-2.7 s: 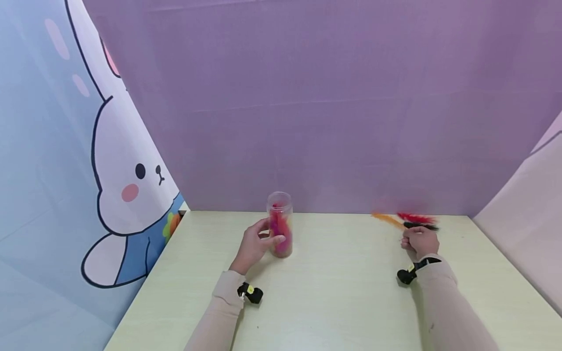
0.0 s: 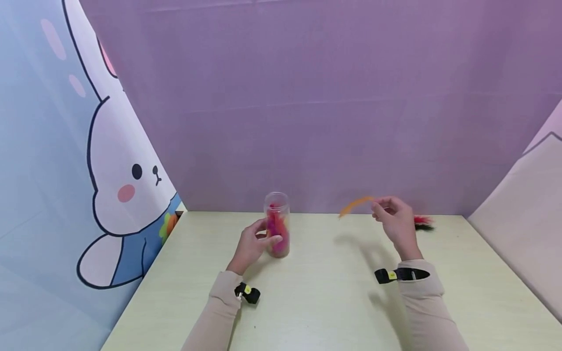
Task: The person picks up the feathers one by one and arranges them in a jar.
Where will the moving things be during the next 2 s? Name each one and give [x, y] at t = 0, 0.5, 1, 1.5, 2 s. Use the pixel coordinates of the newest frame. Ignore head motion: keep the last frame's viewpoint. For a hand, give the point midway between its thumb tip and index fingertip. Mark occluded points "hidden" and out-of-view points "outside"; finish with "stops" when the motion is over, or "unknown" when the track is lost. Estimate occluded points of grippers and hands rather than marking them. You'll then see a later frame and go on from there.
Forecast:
orange feather: hidden [343, 203] [330, 196] [319, 186] [306, 179]

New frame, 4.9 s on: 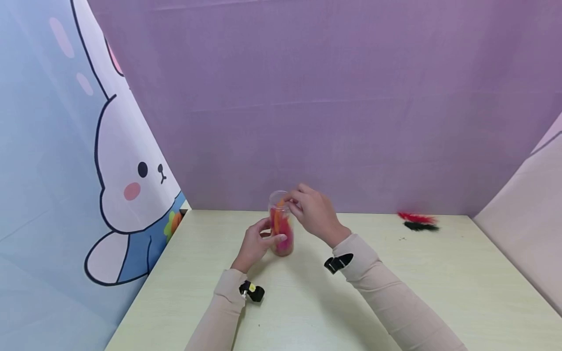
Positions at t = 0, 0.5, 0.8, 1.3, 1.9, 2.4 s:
right hand: [283, 204] [306, 198] [334, 210] [377, 225] [404, 227] [409, 224]

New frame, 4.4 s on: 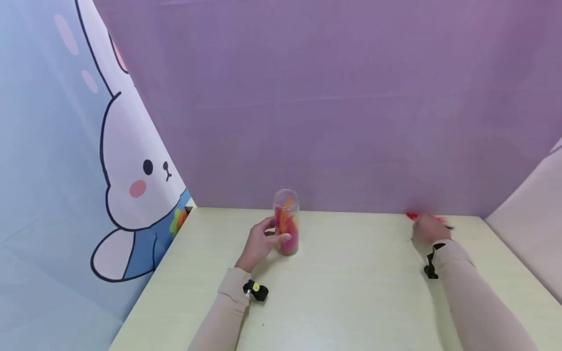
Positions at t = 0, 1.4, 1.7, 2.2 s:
black feather: hidden [405, 218] [401, 220] [394, 223]

